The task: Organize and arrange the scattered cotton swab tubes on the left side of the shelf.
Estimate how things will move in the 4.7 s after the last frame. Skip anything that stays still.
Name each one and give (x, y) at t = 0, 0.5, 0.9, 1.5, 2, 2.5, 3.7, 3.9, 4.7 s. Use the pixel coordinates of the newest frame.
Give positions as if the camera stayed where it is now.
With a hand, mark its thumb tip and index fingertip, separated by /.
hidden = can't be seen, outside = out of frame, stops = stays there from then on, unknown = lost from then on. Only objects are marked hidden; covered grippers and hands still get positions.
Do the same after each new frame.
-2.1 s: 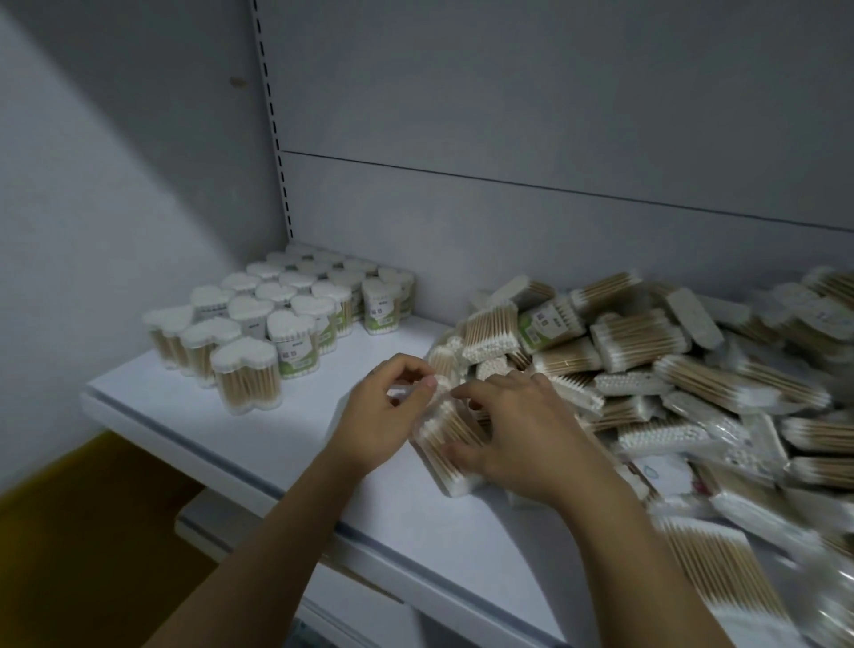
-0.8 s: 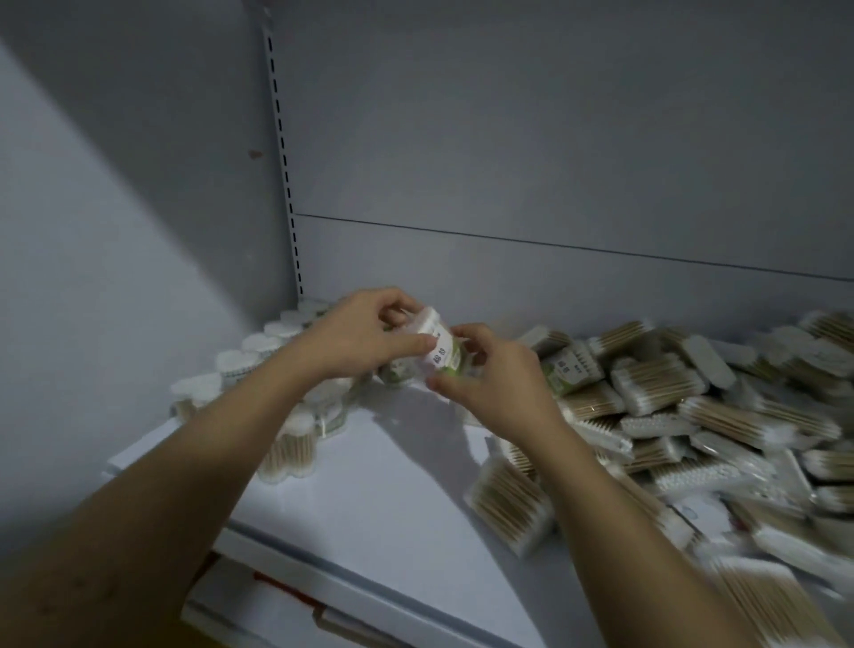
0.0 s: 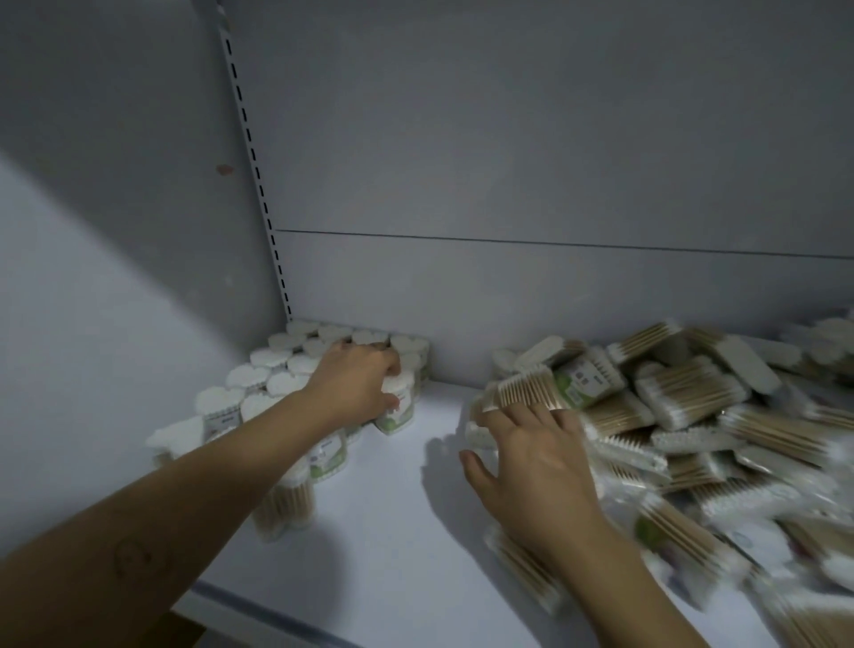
heart-shaped cotton swab tube: hidden hidden (495, 431) (566, 473) (503, 561) (493, 540) (377, 422) (372, 422) (379, 410)
flat bag of cotton swabs: (526, 568) (526, 568) (526, 568) (549, 572) hidden hidden (536, 474) stops
left hand: (398, 392)/(398, 362) (398, 405)/(395, 363) (490, 486)/(484, 461) (548, 571)/(509, 483) (476, 512)/(478, 494) (521, 572)/(506, 495) (408, 481)/(378, 429) (406, 485)/(371, 420) (524, 535)/(526, 474)
right hand: (459, 446)/(473, 418) (456, 452)/(462, 419) (497, 442)/(498, 406) (545, 472)/(536, 442) (528, 614)/(481, 508) (525, 504)/(512, 474) (400, 447)/(383, 393) (409, 461)/(379, 392) (563, 527)/(549, 473)

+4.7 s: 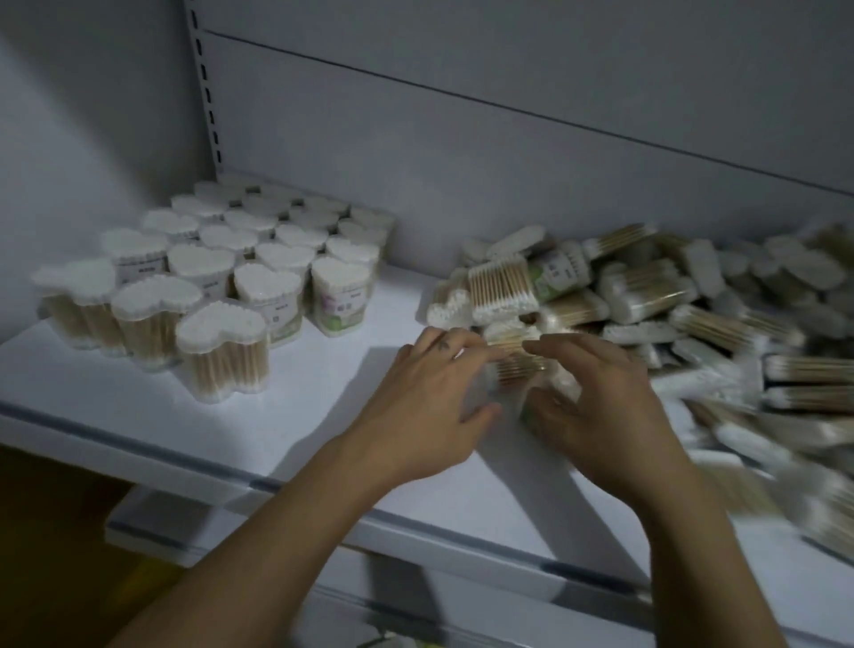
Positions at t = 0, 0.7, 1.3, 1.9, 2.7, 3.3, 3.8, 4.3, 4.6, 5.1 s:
heart-shaped cotton swab tube: (531, 374) (507, 363) (332, 312) (313, 307) (323, 306) stops
heart-shaped cotton swab tube: hidden hidden hidden hidden hidden (504, 289) (505, 287) (404, 234) (395, 271) (324, 372)
flat bag of cotton swabs: (510, 350) (510, 350) (510, 350) (510, 350) (547, 355) (574, 359) (541, 360) (508, 361) stops
left hand: (497, 401)/(502, 349) (492, 371)/(498, 337) (363, 376)/(361, 349) (365, 380)/(337, 307) (391, 387)/(384, 350) (479, 313)/(462, 274) (469, 283)/(457, 257) (384, 181)/(401, 217) (379, 228)/(378, 219) (313, 378)/(300, 331)
right hand: (532, 396)/(525, 349) (517, 394)/(540, 314) (323, 332)/(337, 285) (346, 283)/(334, 273) (440, 323)/(434, 271) (565, 389)/(570, 350) (501, 287)/(502, 251) (406, 264)/(442, 167) (426, 269)/(404, 235) (326, 382)/(327, 314)

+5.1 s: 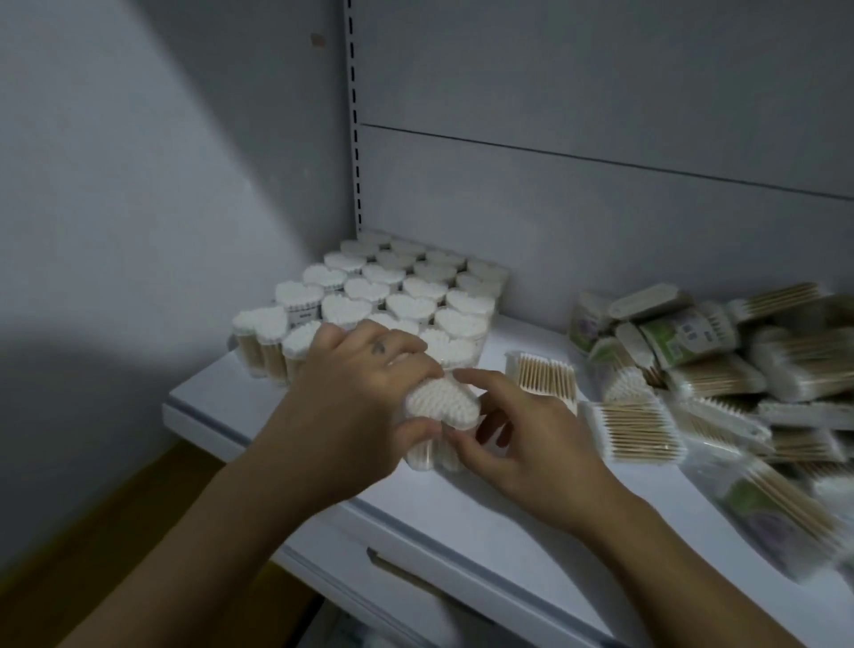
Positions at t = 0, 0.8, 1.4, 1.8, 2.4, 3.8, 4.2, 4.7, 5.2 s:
heart-shaped cotton swab tube: (439, 418) (422, 409) (420, 409) (415, 408) (388, 405) (426, 409) (417, 412) stops
heart-shaped cotton swab tube: hidden hidden hidden hidden hidden hidden hidden (820, 525) (705, 337)
flat bag of cotton swabs: (543, 379) (543, 379) (543, 379) (543, 379) (543, 379) (543, 379) (543, 379) (543, 379) (568, 388)
left hand: (435, 427)/(426, 381) (347, 375)/(380, 365) (338, 371)/(377, 354) (309, 349)/(322, 322) (274, 350)/(305, 344) (416, 409)/(437, 363) (621, 429)/(624, 389) (795, 538)/(829, 488) (635, 396)/(598, 371)
right hand: (446, 432)/(449, 367) (417, 428)/(433, 373) (417, 438)/(432, 368) (405, 434)/(419, 362) (360, 440)/(369, 377) (454, 432)/(467, 378) (670, 468)/(681, 423) (813, 553)/(808, 497) (676, 333)/(675, 264)

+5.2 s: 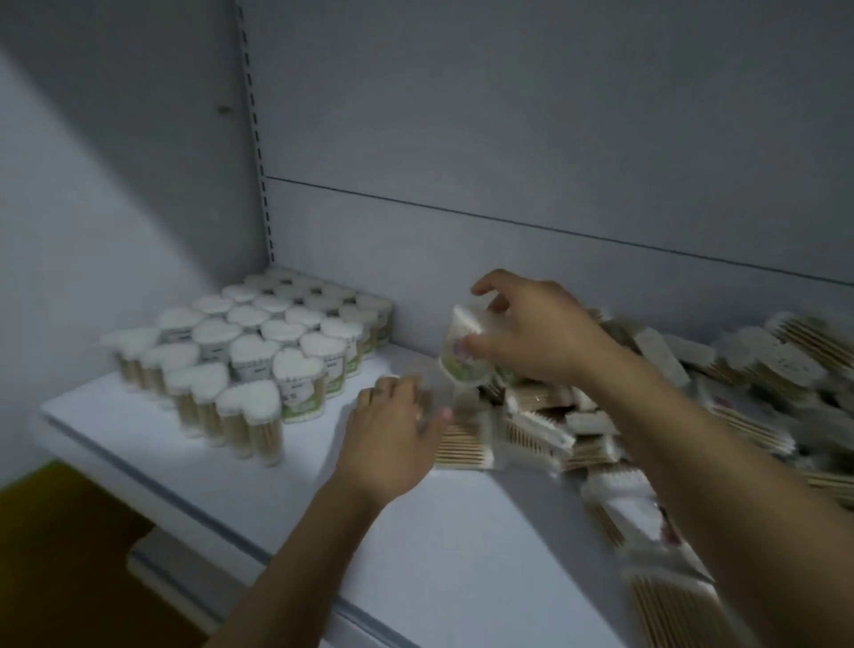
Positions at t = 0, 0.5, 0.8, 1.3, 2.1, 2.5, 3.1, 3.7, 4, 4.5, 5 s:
heart-shaped cotton swab tube: (470, 346) (393, 331) (389, 326) (394, 325) (394, 325) (394, 320) (394, 312) (399, 311) stops
heart-shaped cotton swab tube: hidden hidden hidden (453, 345) (434, 323) (392, 331) (386, 342) stops
flat bag of cotton swabs: (462, 441) (462, 441) (462, 441) (462, 441) (462, 441) (462, 441) (462, 441) (462, 441) (462, 441) (462, 441) (463, 461)
flat bag of cotton swabs: (413, 403) (432, 411) (435, 417) (440, 426) (429, 419) (429, 419) (429, 419) (429, 419) (429, 419) (425, 438) (419, 463)
left hand: (446, 404)/(429, 384) (422, 410)/(425, 417) (422, 417)/(424, 417) (426, 383)/(421, 369) (402, 376)/(400, 367) (399, 389)/(402, 378) (399, 393)/(391, 337) (403, 385)/(392, 340) (404, 379)/(387, 340) (456, 414)/(464, 356) (434, 412)/(427, 383)
right hand: (452, 343)/(466, 289) (385, 327)/(399, 307) (383, 326)/(401, 311) (441, 351)/(445, 315) (424, 325)/(432, 279) (380, 347)/(384, 307) (414, 329)/(398, 308) (420, 327)/(400, 311) (418, 332)/(404, 296) (463, 370)/(455, 331) (456, 423)/(457, 404)

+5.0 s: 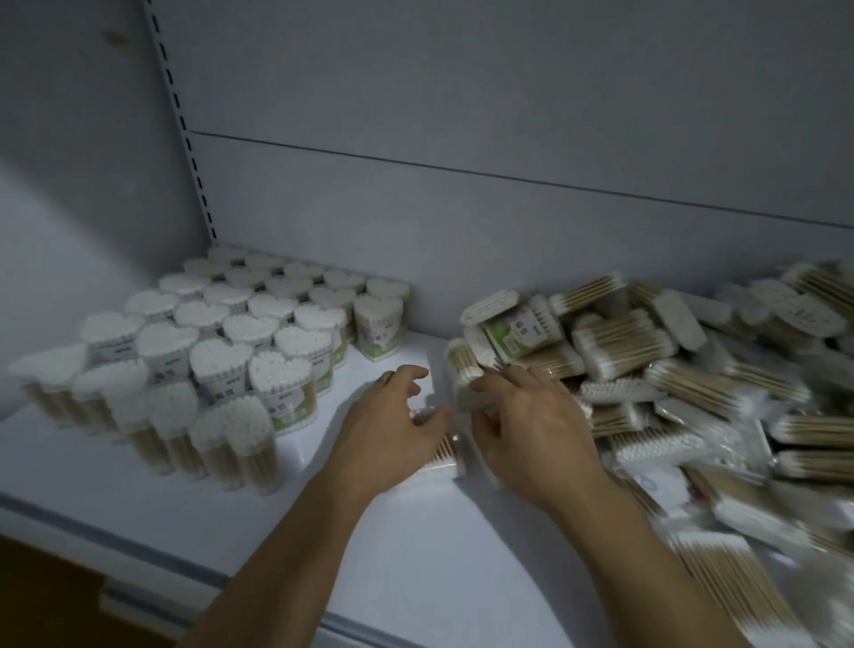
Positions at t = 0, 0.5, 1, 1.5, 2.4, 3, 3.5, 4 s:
heart-shaped cotton swab tube: (466, 370) (467, 367) (456, 372) (422, 317) (376, 352) (375, 353) (374, 351) (360, 335)
heart-shaped cotton swab tube: (522, 329) (522, 329) (522, 329) (522, 329) (522, 329) (463, 335) (468, 340) (367, 392)
flat bag of cotton swabs: (491, 454) (512, 454) (534, 455) stops
flat bag of cotton swabs: (438, 458) (473, 493) stops
left hand: (447, 402)/(431, 369) (430, 396)/(440, 377) (468, 424)/(439, 339) (405, 328)/(347, 230) (383, 344)/(383, 305) (373, 339)/(380, 324) (368, 342)/(378, 324) (347, 379)/(394, 310)
right hand: (477, 413)/(471, 390) (461, 379)/(481, 357) (430, 347)/(462, 371) (401, 321)/(418, 282) (439, 382)/(444, 361) (459, 342)/(475, 324) (477, 325)/(486, 305) (388, 385)/(375, 366)

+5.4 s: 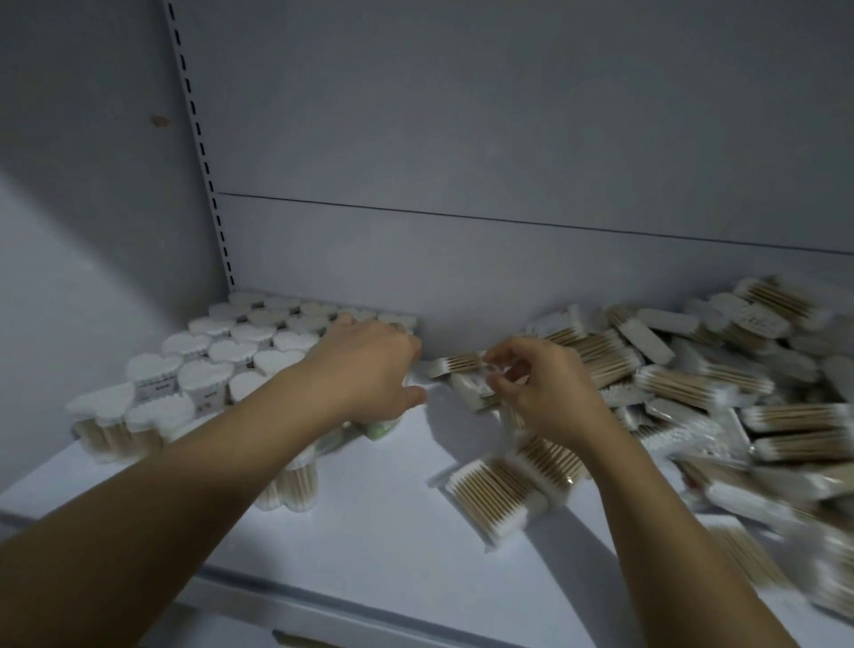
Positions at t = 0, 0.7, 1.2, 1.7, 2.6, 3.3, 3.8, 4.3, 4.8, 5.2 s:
heart-shaped cotton swab tube: (382, 417) (383, 388) (383, 388) (383, 388) (383, 388) (383, 388) (383, 388) (383, 388) (383, 388) hidden
heart-shaped cotton swab tube: hidden hidden hidden (554, 354) (554, 282) (466, 346) (365, 424) (360, 427) (364, 428) (376, 426)
left hand: (431, 383)/(415, 352) (535, 359)/(536, 336) (522, 341)/(529, 317) (486, 359)/(475, 345) (485, 362)/(472, 331) (416, 302)/(427, 267) (315, 359)/(341, 341) (333, 382)/(378, 373) (339, 389)/(383, 371) (360, 392)/(385, 362)
right hand: (488, 378)/(482, 364) (551, 401)/(542, 383) (556, 394)/(553, 367) (544, 354)/(541, 345) (536, 298)/(561, 268) (463, 361)/(472, 311) (370, 452)/(365, 378) (384, 471)/(368, 414) (387, 469)/(367, 399) (385, 461)/(377, 386)

